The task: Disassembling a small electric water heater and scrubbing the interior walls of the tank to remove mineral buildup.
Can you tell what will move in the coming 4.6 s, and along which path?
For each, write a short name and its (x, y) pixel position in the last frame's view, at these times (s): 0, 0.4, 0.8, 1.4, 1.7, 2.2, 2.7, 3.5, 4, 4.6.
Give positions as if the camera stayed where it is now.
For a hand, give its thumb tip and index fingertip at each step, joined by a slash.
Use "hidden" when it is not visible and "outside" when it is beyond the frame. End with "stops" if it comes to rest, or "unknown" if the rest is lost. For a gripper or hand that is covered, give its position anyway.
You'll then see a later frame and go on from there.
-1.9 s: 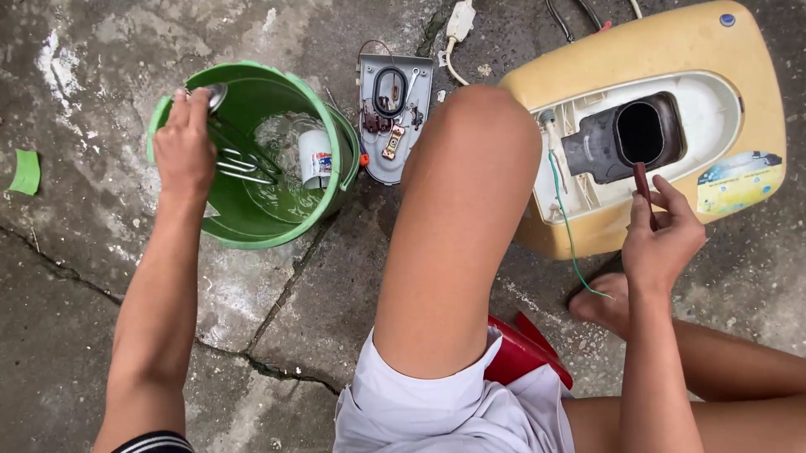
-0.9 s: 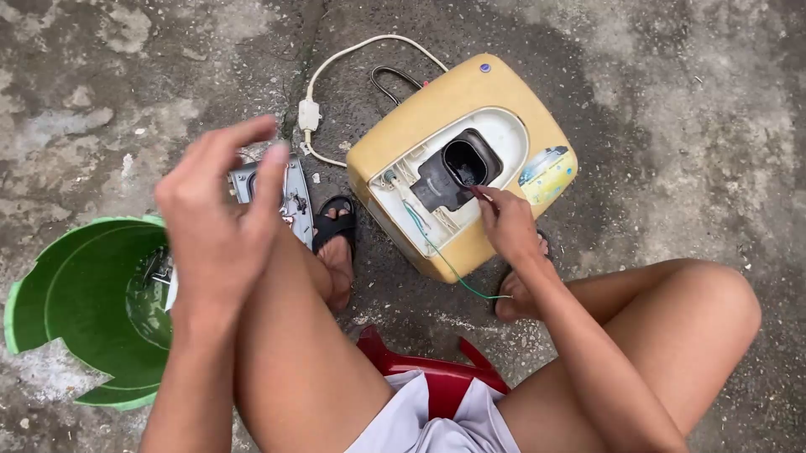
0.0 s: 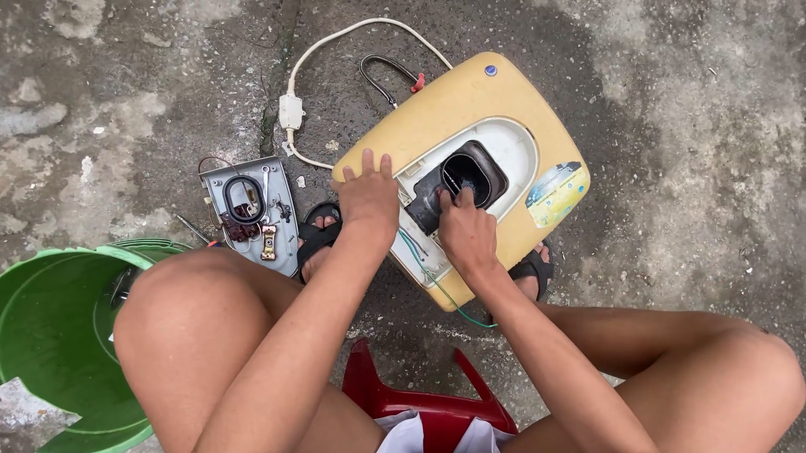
dark red scrubbing stick: (445, 199) (441, 188) (440, 190) (451, 201) (450, 199) (442, 188) (440, 176) (451, 196) (440, 184) (478, 160)
left hand: (375, 215)/(383, 161) (372, 221)/(386, 164) (379, 213)/(391, 170) (369, 213)/(390, 167) (365, 216)/(388, 166) (364, 216)/(389, 167) (365, 225)/(388, 166) (379, 223)/(390, 165) (381, 221)/(390, 166) (409, 228)/(391, 168)
right hand: (448, 212)/(442, 199) (446, 205)/(442, 186) (448, 210)/(444, 185) (458, 223)/(452, 196) (459, 222)/(453, 196) (451, 207)/(445, 183) (449, 199)/(444, 172) (453, 215)/(451, 189) (445, 194)/(442, 185) (487, 167)/(478, 159)

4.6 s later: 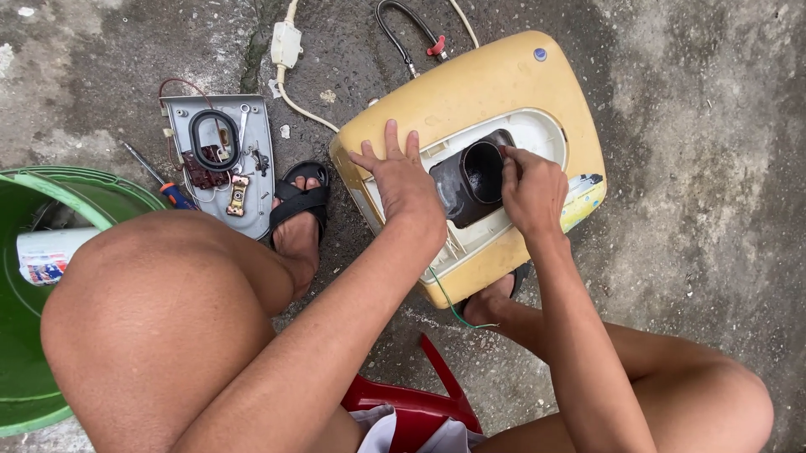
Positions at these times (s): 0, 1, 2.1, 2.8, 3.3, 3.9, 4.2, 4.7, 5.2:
dark red scrubbing stick: (505, 154) (504, 152) (504, 144) (512, 157) (518, 168) (514, 164) (512, 158) (503, 141) (509, 150)
left hand: (417, 216)/(410, 144) (441, 224)/(408, 145) (443, 239)/(408, 144) (446, 242)/(411, 142) (443, 230)/(410, 142) (423, 202)/(411, 142) (425, 213)/(408, 143) (444, 247)/(409, 142) (446, 251)/(411, 145)
right hand: (513, 164)/(505, 153) (509, 166)/(499, 151) (505, 155)/(500, 146) (510, 162)/(504, 157) (524, 172)/(518, 169) (515, 167)/(515, 171) (516, 164)/(514, 158) (509, 146)/(498, 137) (519, 154)/(505, 145)

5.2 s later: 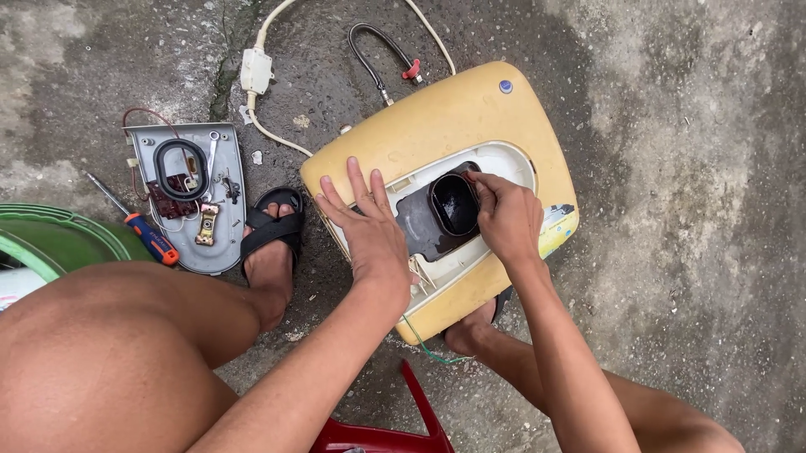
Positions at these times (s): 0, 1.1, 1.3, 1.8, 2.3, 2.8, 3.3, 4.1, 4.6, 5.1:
left hand: (411, 285)/(371, 178) (414, 287)/(368, 175) (413, 288)/(366, 176) (414, 293)/(369, 177) (405, 302)/(373, 176) (412, 299)/(374, 175) (415, 299)/(375, 173) (432, 293)/(373, 176) (432, 296)/(373, 170) (413, 306)/(372, 173)
right hand: (483, 186)/(469, 175) (492, 196)/(473, 183) (491, 197)/(472, 183) (488, 191)/(468, 177) (483, 191)/(464, 167) (501, 205)/(476, 180) (486, 197)/(467, 169) (495, 202)/(470, 173) (497, 195)/(471, 173) (491, 185)/(465, 166)

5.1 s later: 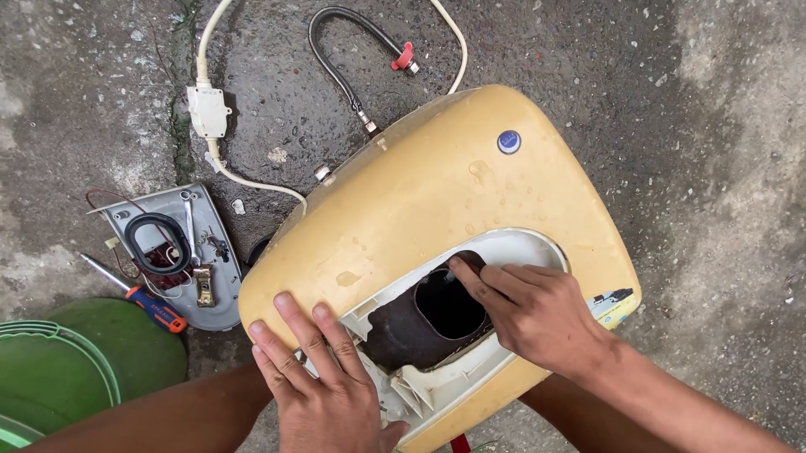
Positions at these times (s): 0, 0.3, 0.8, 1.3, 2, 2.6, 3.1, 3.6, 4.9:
dark red scrubbing stick: hidden hidden hidden (472, 274) (479, 285) (480, 290) hidden hidden (472, 267)
left hand: (403, 421)/(313, 302) (395, 405)/(313, 302) (420, 363)/(318, 287) (430, 252)/(413, 175) (433, 246)/(412, 170) stops
right hand: (492, 277)/(450, 260) (488, 278)/(448, 262) (511, 298)/(473, 276) (486, 306)/(471, 269) (497, 305)/(475, 274) (497, 302)/(471, 276) (494, 282)/(461, 261) (490, 296)/(464, 265) (497, 288)/(478, 268)

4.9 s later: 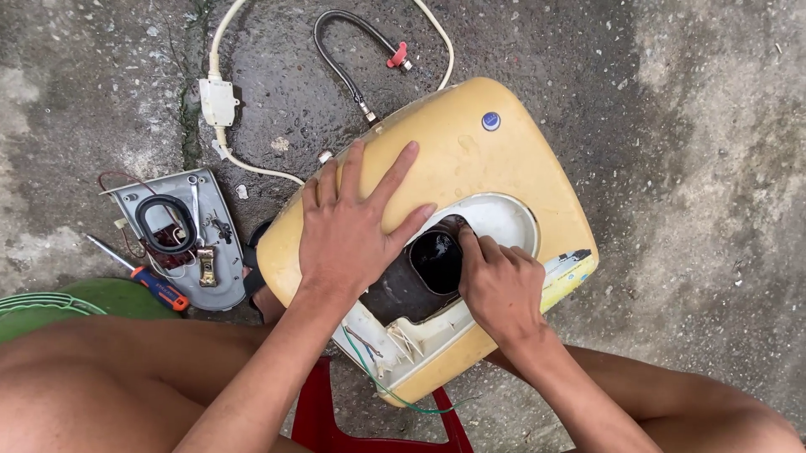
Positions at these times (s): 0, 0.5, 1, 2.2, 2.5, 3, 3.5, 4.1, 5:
yellow water heater: (431, 242) (431, 242) (431, 242) (431, 242) (431, 242) (431, 242) (431, 242) (447, 245) (469, 262)
dark red scrubbing stick: (465, 233) (478, 256) (464, 229) (455, 226) (454, 227) (469, 237) (462, 237) (559, 320) (603, 232)
left hand: (432, 209)/(415, 144) (432, 210)/(416, 145) (433, 209)/(416, 143) (435, 209)/(415, 144) (435, 208)/(417, 143) (436, 209)/(418, 144) (435, 209)/(416, 143) (443, 227)/(404, 139) (434, 276)/(331, 209)
right hand: (486, 249)/(470, 233) (492, 260)/(474, 242) (479, 246)/(465, 233) (469, 237)/(462, 236) (469, 239)/(458, 229) (469, 245)/(466, 245) (465, 250)/(455, 239) (552, 329)/(572, 317) (600, 229)/(650, 224)

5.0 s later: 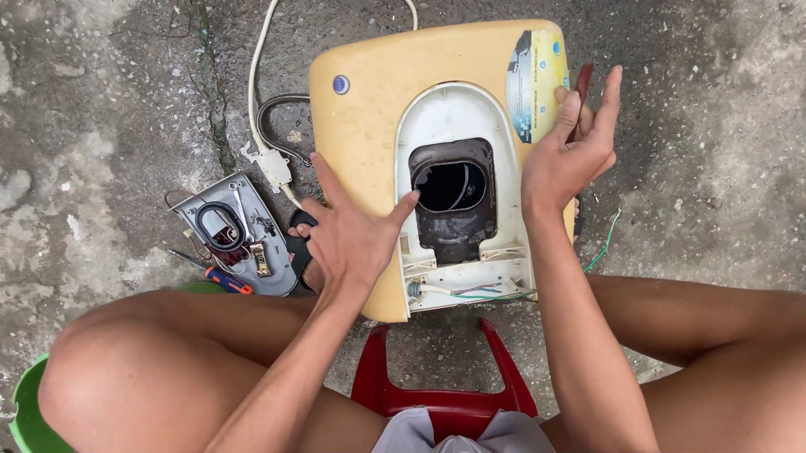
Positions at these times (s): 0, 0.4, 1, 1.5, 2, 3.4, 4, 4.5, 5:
yellow water heater: (441, 167) (439, 168) (422, 168) (421, 170) (422, 172) (418, 170) (414, 170) (393, 183) (398, 191)
dark red scrubbing stick: (579, 101) (583, 100) (491, 234) (492, 224) (494, 223) (491, 210) (481, 156) (519, 149) hidden
left hand: (417, 193)/(310, 155) (419, 189)/(312, 163) (408, 164)/(317, 133) (408, 162)/(318, 134) (407, 163)/(316, 135) (405, 163)/(315, 133) (406, 166)/(314, 133) (392, 173)/(312, 126) (395, 175)/(314, 125)
right hand: (577, 100)/(623, 71) (582, 100)/(600, 77) (488, 237)/(493, 223) (488, 224)/(492, 211) (495, 242)/(501, 223) (497, 227)/(497, 217) (505, 195)/(484, 154) (549, 180)/(513, 147) unknown

